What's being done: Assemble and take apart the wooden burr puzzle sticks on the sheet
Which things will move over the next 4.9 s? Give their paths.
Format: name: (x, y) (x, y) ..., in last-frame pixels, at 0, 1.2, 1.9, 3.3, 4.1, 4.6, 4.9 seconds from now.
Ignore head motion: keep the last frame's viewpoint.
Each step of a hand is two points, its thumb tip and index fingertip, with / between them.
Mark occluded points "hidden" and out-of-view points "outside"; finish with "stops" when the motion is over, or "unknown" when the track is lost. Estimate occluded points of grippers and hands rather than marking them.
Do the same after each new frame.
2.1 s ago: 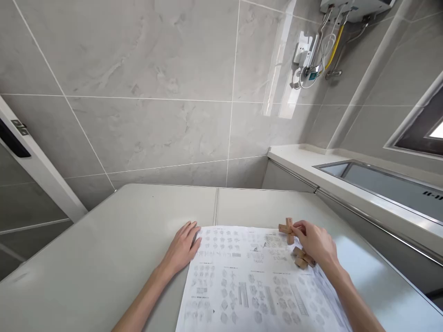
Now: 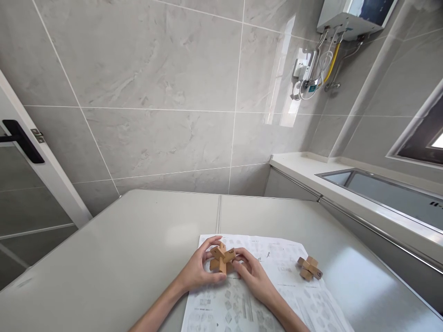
flat slotted wooden puzzle piece: (223, 258) (226, 264) (225, 257) (210, 247) hidden hidden hidden
flat slotted wooden puzzle piece: (222, 261) (227, 268) (228, 263) (234, 247) (228, 259) stops
flat C-notched wooden puzzle piece: (223, 261) (225, 265) (231, 261) (235, 247) (230, 258) stops
left hand: (224, 277)/(223, 238) (227, 289)/(229, 249) (231, 286)/(232, 258) (213, 244)/(216, 243) (229, 286)/(224, 236) stops
right hand: (234, 256)/(229, 257) (235, 257)/(243, 274) (240, 253)/(246, 272) (245, 245)/(246, 263) (239, 252)/(246, 272) stops

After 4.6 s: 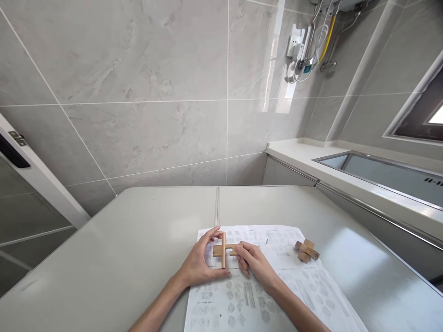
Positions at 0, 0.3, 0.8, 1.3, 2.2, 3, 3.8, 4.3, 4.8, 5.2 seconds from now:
flat slotted wooden puzzle piece: (224, 250) (223, 250) (221, 247) (220, 245) (217, 244) (226, 259) (214, 256) (210, 250) (208, 245) (208, 245)
flat C-notched wooden puzzle piece: (226, 250) (226, 249) (229, 245) (233, 244) (238, 238) (240, 259) (223, 263) (217, 255) (214, 249) (213, 250)
left hand: (228, 275)/(220, 228) (228, 272)/(218, 227) (225, 266)/(219, 227) (225, 265)/(218, 227) (221, 260)/(216, 226) (230, 277)/(237, 247) (208, 232)/(217, 227) (215, 270)/(219, 233) (210, 256)/(214, 230) (213, 254)/(214, 230)
right hand: (235, 244)/(243, 261) (235, 243)/(243, 259) (238, 238)/(245, 255) (239, 238)/(247, 254) (246, 232)/(254, 248) (238, 241)/(244, 255) (234, 260)/(227, 258) (237, 256)/(231, 258) (238, 261)/(231, 265) (247, 259)/(239, 265)

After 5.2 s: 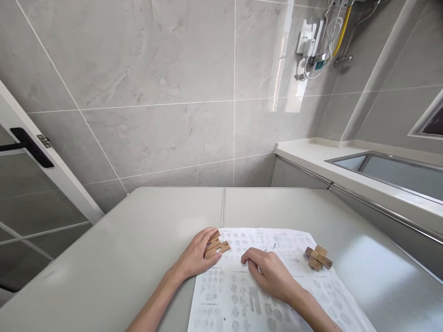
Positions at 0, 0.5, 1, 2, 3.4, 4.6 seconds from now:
flat C-notched wooden puzzle piece: (218, 250) (217, 249) (218, 250) (210, 254) stops
thick notched wooden puzzle stick: (319, 257) (319, 257) (316, 256) (242, 244) (252, 250) (250, 252)
thick notched wooden puzzle stick: (319, 257) (319, 257) (316, 256) (243, 244) (251, 251) (251, 254)
thick notched wooden puzzle stick: (319, 257) (319, 257) (316, 256) (241, 243) (251, 251) (249, 248)
left hand: (217, 254)/(219, 231) (213, 255)/(219, 230) (215, 259)/(222, 230) (245, 243)/(247, 229) (259, 270)/(253, 241) (259, 266)/(252, 235)
right hand: (253, 261)/(244, 267) (318, 248)/(309, 249) (320, 254)/(326, 257) (246, 252)/(244, 255) (249, 261)/(247, 263) (260, 246)/(241, 248)

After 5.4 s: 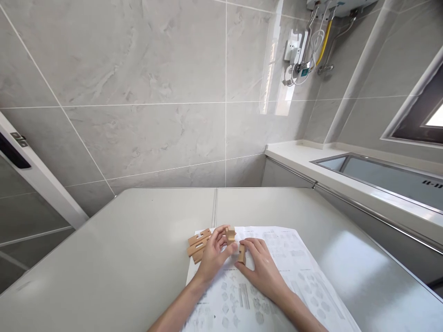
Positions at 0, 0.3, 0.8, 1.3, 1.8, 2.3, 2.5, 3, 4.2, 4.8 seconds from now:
thick notched wooden puzzle stick: (242, 255) (243, 254) (243, 254) (243, 254) (243, 254) (243, 254) (243, 254) (242, 254) (226, 264) (213, 275)
thick notched wooden puzzle stick: (231, 242) (233, 242) (237, 253) (238, 252) (241, 248) (256, 259) (253, 259) (248, 258) (233, 265) (220, 276)
thick notched wooden puzzle stick: (230, 235) (229, 236) (238, 247) (239, 247) (237, 252) (235, 255) (234, 255) (234, 259) (220, 267) (208, 274)
left hand: (237, 243)/(233, 229) (240, 250)/(231, 228) (244, 261)/(242, 236) (242, 261)/(245, 239) (240, 259)/(239, 236) (240, 272)/(238, 246) (241, 273)/(239, 248) (243, 274)/(244, 245) (233, 285)/(240, 249) (221, 301)/(230, 249)
right hand: (240, 263)/(237, 246) (242, 254)/(240, 241) (244, 245)/(241, 250) (245, 245)/(245, 252) (249, 240)/(254, 254) (254, 238)/(261, 255) (253, 239)/(258, 254) (247, 244)/(243, 246) (242, 247)/(241, 249) (242, 249)/(240, 252)

